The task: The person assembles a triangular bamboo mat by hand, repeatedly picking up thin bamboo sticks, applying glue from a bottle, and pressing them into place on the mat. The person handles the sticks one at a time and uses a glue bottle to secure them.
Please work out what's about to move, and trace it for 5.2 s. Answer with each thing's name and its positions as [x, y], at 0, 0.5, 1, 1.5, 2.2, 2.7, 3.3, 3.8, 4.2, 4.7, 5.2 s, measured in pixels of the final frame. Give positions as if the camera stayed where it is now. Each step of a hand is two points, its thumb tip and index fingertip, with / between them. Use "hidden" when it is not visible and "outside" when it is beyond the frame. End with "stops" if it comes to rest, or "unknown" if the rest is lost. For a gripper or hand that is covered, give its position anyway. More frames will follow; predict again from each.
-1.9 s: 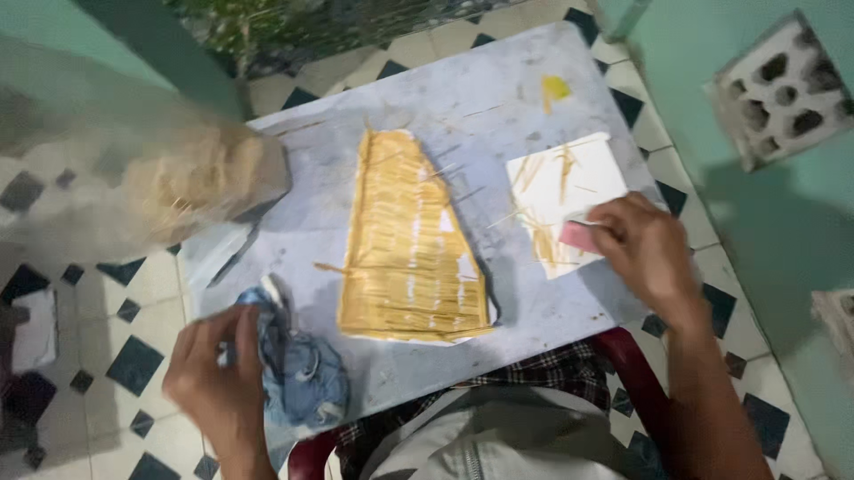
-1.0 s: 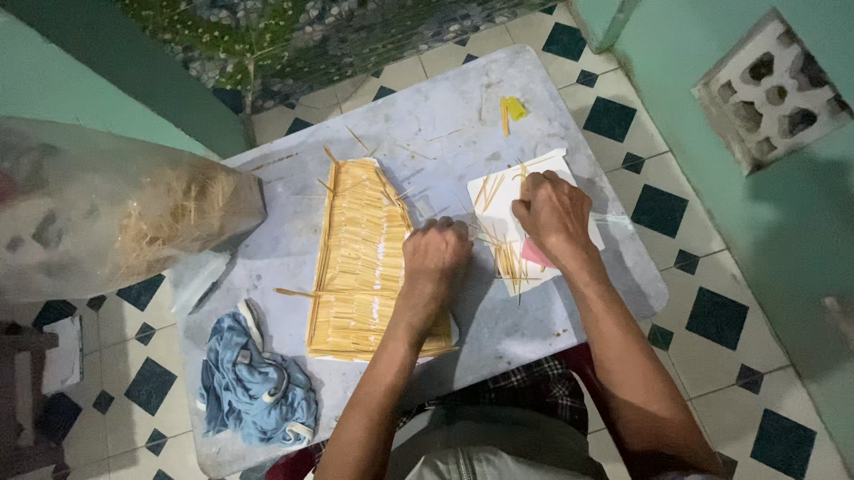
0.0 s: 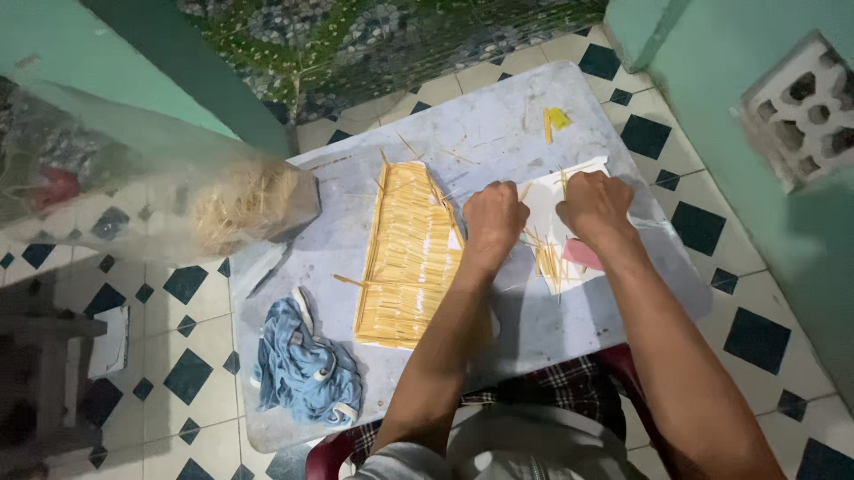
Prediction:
small bunch of thin bamboo sticks: [563, 185] [511, 195] [524, 205] [523, 215] [531, 235] [512, 243] [509, 256] [512, 263] [518, 266] [526, 270] [536, 275]
left hand: [515, 209]/[509, 205] [506, 200]/[505, 203] [523, 215]/[520, 214] [522, 227]/[516, 226] [529, 248]/[530, 253] [513, 256]/[519, 259] [505, 253]/[507, 247] [515, 272]/[508, 255] [514, 279]/[511, 275] [521, 282]/[519, 271] [518, 294]/[509, 272]
right hand: [572, 200]/[579, 209] [555, 204]/[563, 207] [531, 227]/[531, 220] [528, 235]/[523, 233] [543, 228]/[540, 227] [548, 238]/[542, 215] [516, 260]/[515, 254] [520, 274]/[516, 268] [517, 279]/[517, 279] [518, 281]/[514, 280] [530, 280]/[528, 272]

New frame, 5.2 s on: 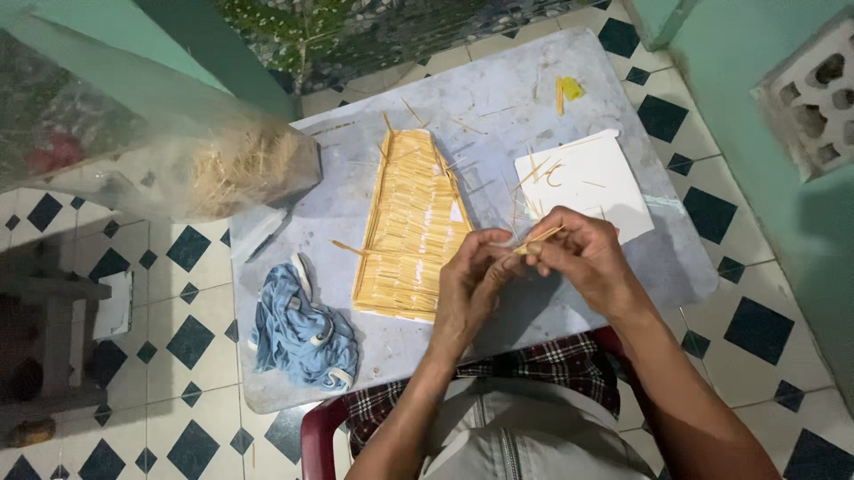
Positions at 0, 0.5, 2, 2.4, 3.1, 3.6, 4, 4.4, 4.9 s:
small bunch of thin bamboo sticks: [538, 240] [543, 240] [572, 214] [517, 272] [437, 325] [418, 346] [420, 345] [434, 350] [446, 334]
left hand: [518, 259]/[510, 237] [528, 249]/[521, 245] [524, 188]/[538, 179] [501, 277]/[506, 296] [428, 356]/[412, 322] [413, 353]/[413, 347] [411, 351]/[406, 348] [421, 370]/[436, 362] [447, 354]/[463, 364]
right hand: [531, 247]/[530, 239] [547, 244]/[544, 226] [590, 216]/[593, 208] [512, 271]/[503, 271] [466, 312]/[464, 312] [441, 354]/[433, 315] [445, 350]/[443, 333] [454, 344]/[451, 344] [455, 348]/[444, 300]

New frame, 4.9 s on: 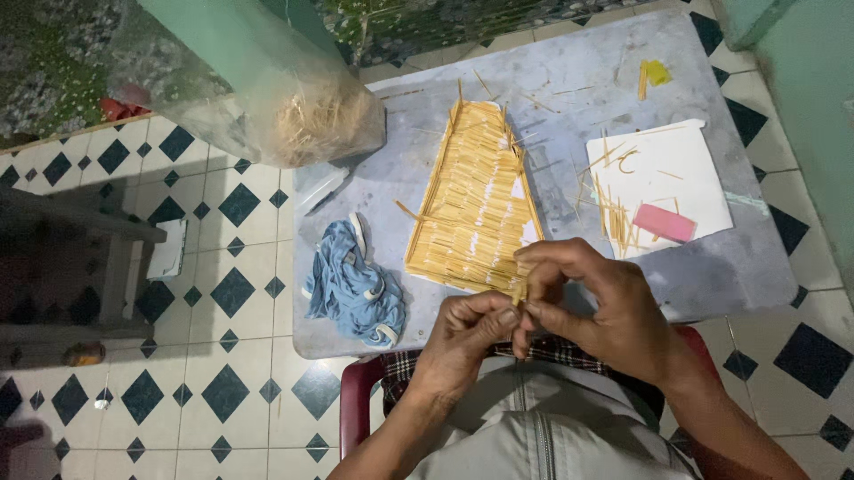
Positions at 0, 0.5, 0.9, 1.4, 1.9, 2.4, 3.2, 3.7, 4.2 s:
small bunch of thin bamboo sticks: [518, 293] [506, 286] [497, 277] [509, 297] [498, 284] [452, 312] [432, 302] [528, 249] [507, 253]
left hand: [517, 314]/[530, 326] [507, 302]/[527, 314] [489, 289]/[494, 319] [495, 292]/[494, 298] [500, 305]/[488, 272] [425, 319]/[434, 319] [404, 297]/[416, 295] [430, 252]/[426, 249] [319, 204]/[299, 182]
right hand: [527, 307]/[523, 258] [521, 293]/[508, 270] [513, 295]/[503, 284] [513, 299]/[499, 287] [525, 291]/[531, 286] [474, 316]/[467, 312] [447, 308]/[442, 302] [532, 254]/[533, 251] [509, 258]/[507, 248]

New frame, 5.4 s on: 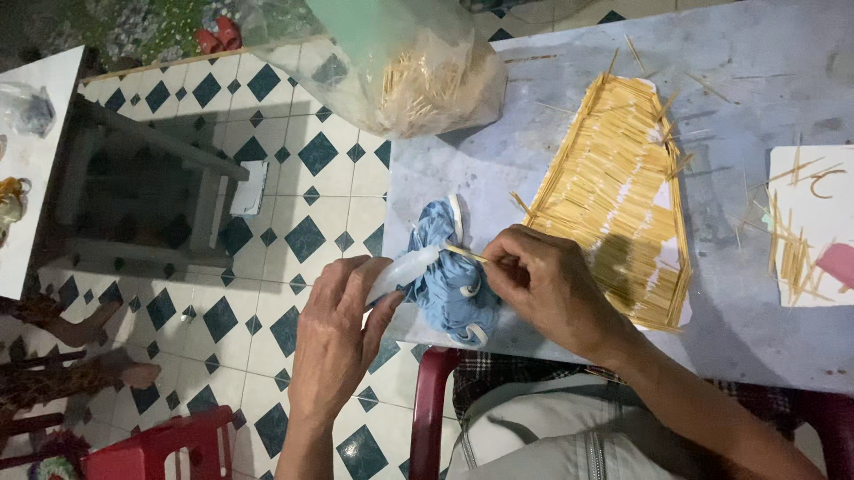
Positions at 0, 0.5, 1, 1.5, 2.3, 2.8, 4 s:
small bunch of thin bamboo sticks: [470, 255] [457, 255] [447, 258] [446, 261] [447, 265] [446, 267] [449, 259]
small translucent glue bottle: [402, 272] [393, 276] [389, 279] [388, 283] [390, 285] [390, 286] [406, 285]
left hand: [398, 295]/[386, 264] [395, 292]/[381, 273] [387, 296]/[372, 280] [387, 300]/[371, 286] [388, 298]/[370, 295] [389, 303]/[370, 299] [410, 302]/[383, 306]
right hand: [490, 264]/[494, 273] [479, 259]/[479, 269] [471, 261]/[472, 272] [467, 264]/[471, 274] [465, 268]/[467, 277] [465, 273]/[465, 278] [465, 271]/[475, 284]

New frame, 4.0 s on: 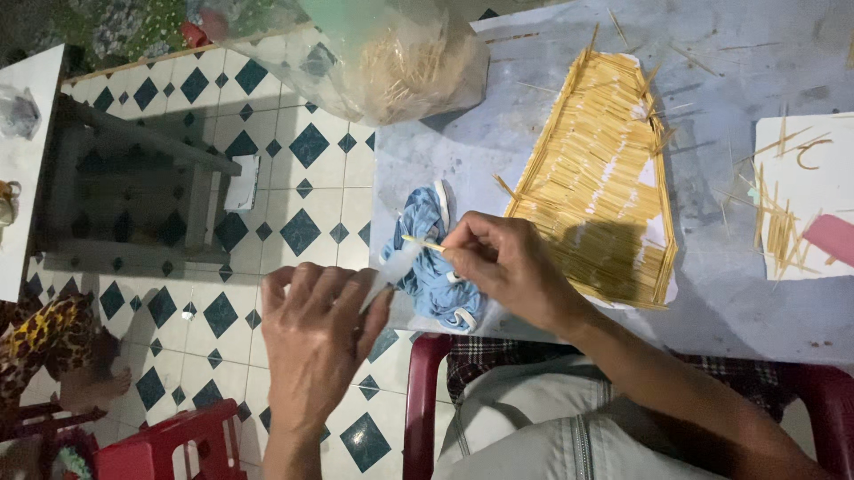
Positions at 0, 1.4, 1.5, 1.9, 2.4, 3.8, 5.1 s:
left hand: [392, 288]/[365, 293] [393, 282]/[375, 281] [402, 286]/[386, 285] [394, 281]/[377, 277] [398, 283]/[382, 266] [391, 302]/[371, 288] [401, 300]/[387, 291]
right hand: [447, 256]/[457, 268] [450, 255]/[453, 265] [451, 252]/[455, 265] [448, 251]/[454, 259] [449, 247]/[451, 255] [446, 252]/[438, 257] [438, 263]/[438, 272]

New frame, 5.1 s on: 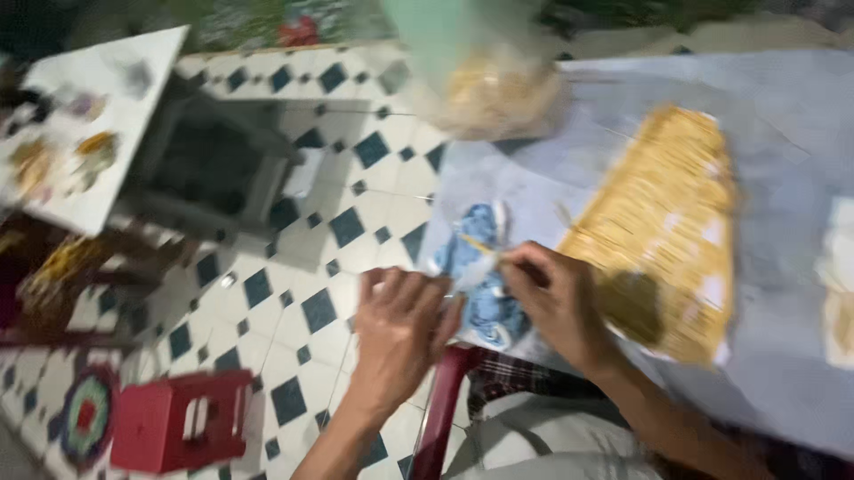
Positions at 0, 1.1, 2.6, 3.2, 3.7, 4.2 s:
small bunch of thin bamboo sticks: [483, 248] [488, 250] [603, 271] [636, 260] [615, 307] hidden
small translucent glue bottle: [470, 276] [455, 294] [488, 219] [515, 180] [507, 189] [507, 189]
left hand: [464, 294]/[452, 285] [442, 308]/[422, 309] [492, 233]/[482, 219] [526, 204]/[506, 159] [595, 299]/[601, 295] [581, 331]/[581, 327]
right hand: [501, 270]/[498, 279] [509, 268]/[506, 281] [635, 276]/[620, 291] [652, 280]/[635, 299] [625, 313]/[621, 310] [636, 244]/[635, 249]

